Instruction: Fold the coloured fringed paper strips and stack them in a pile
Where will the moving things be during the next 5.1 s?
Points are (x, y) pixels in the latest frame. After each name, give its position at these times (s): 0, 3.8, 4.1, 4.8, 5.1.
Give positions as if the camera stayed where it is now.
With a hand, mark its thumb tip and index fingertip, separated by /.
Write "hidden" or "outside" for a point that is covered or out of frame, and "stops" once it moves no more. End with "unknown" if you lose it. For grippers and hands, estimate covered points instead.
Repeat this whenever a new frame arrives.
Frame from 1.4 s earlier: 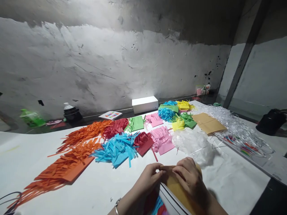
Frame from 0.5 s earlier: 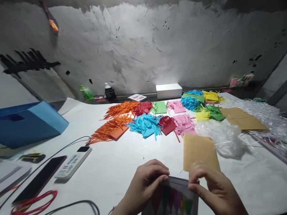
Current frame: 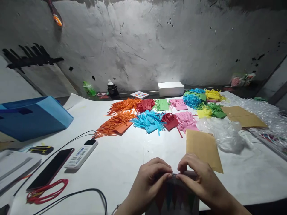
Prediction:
tassel packet with colourful printed card: (173, 196) (141, 91) stops
stack of green fringed paper: (216, 110) (216, 97) (175, 152) (164, 167) (166, 176)
right hand: (180, 172)/(181, 176) (215, 91)/(214, 90) (178, 138)/(182, 141) (163, 162)/(160, 157) (162, 164)/(162, 161)

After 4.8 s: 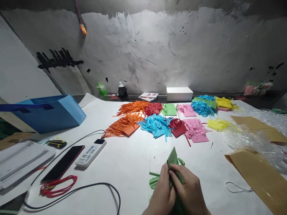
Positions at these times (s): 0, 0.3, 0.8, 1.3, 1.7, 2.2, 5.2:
stack of green fringed paper: (173, 176) (175, 188) (172, 184) (175, 193) (178, 192) (181, 190) (224, 119)
left hand: (175, 183)/(176, 163) (172, 175)/(173, 161) (167, 171)/(174, 163) (172, 172)/(175, 163) (172, 168)/(177, 165) (170, 169)/(182, 165) (181, 162)/(181, 174)
right hand: (173, 172)/(170, 165) (172, 173)/(171, 170) (176, 175)/(171, 174) (178, 178)/(181, 181) (185, 165)/(185, 167) (188, 161)/(183, 165) (210, 186)/(196, 177)

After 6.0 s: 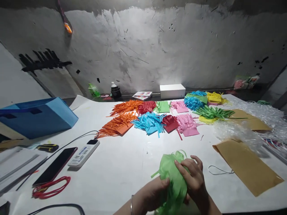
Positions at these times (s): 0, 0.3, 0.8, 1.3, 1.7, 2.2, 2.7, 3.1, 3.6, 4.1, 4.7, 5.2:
light green fringed paper sheet: (173, 179) (202, 163) (163, 178) (170, 177) (170, 176) (167, 174) (165, 170) (164, 170) (165, 176) (163, 172) (167, 179) (164, 178)
left hand: (171, 182)/(185, 188) (188, 190)/(189, 191) (148, 183)/(152, 171) (161, 190)/(167, 187) (166, 201)/(168, 189) (157, 178)/(160, 181) (156, 167)/(156, 172) (159, 174)/(160, 165) (157, 177)/(160, 181) (155, 172)/(155, 175) (162, 182)/(161, 184) (158, 180)/(160, 180)
right hand: (183, 169)/(176, 162) (223, 161)/(211, 150) (175, 183)/(166, 176) (181, 194)/(176, 185) (179, 186)/(175, 189) (176, 173)/(174, 177) (173, 163)/(170, 161) (170, 171)/(168, 176) (173, 171)/(172, 177) (169, 169)/(170, 175) (174, 177)/(174, 183) (171, 173)/(170, 179)

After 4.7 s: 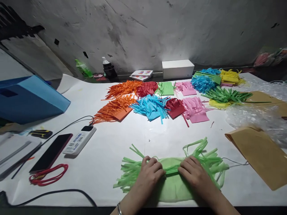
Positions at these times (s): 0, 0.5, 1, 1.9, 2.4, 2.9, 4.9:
light green fringed paper sheet: (172, 170) (169, 168) (170, 172) (176, 171) (190, 150) outside (225, 150)
light green fringed paper sheet: (174, 186) (174, 186) (174, 186) (174, 186) (189, 173) (214, 180) (175, 155)
left hand: (166, 171)/(165, 174) (161, 168)/(164, 170) (168, 169)/(166, 173) (172, 169)/(170, 173) (169, 175)/(175, 170) (207, 183)/(211, 175) (215, 127)/(218, 130)
right hand: (180, 169)/(179, 173) (177, 164)/(175, 169) (177, 169)/(175, 175) (185, 173)/(179, 175) (204, 152)/(198, 151) (270, 197)/(239, 181) (187, 128)/(189, 125)

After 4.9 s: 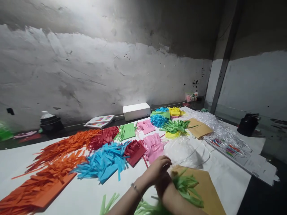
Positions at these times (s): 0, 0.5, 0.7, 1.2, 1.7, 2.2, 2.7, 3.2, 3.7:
light green fringed paper sheet: (185, 186) (182, 189) (181, 190) (176, 194) outside outside outside outside outside
light green fringed paper sheet: (146, 208) (146, 208) (146, 208) (146, 208) (146, 208) (146, 208) (146, 208) (146, 208) outside
left hand: (169, 165)/(172, 166) (179, 159)/(177, 155) (179, 156)/(177, 153) (158, 182)/(160, 187) outside outside outside outside outside

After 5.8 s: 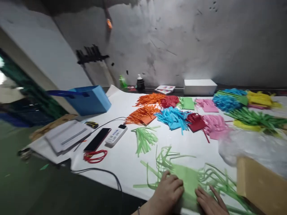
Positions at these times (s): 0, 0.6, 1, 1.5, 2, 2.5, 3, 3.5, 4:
light green fringed paper sheet: (186, 184) (188, 176) (187, 172) (189, 179) (189, 177) (186, 179) (190, 179) (185, 178) (195, 184)
left hand: (184, 192)/(186, 191) (175, 169)/(175, 176) (177, 163)/(175, 170) (180, 180)/(181, 185) (176, 168)/(175, 172) (182, 180)/(181, 184) (174, 173)/(176, 176) (181, 177)/(182, 182) (182, 178)/(181, 183)
right hand: (203, 205)/(196, 200) (200, 175)/(196, 181) (193, 178)/(190, 173) (197, 186)/(193, 189) (198, 175)/(195, 174) (192, 182)/(189, 188) (203, 177)/(199, 178) (188, 178)/(187, 183) (210, 193)/(203, 192)

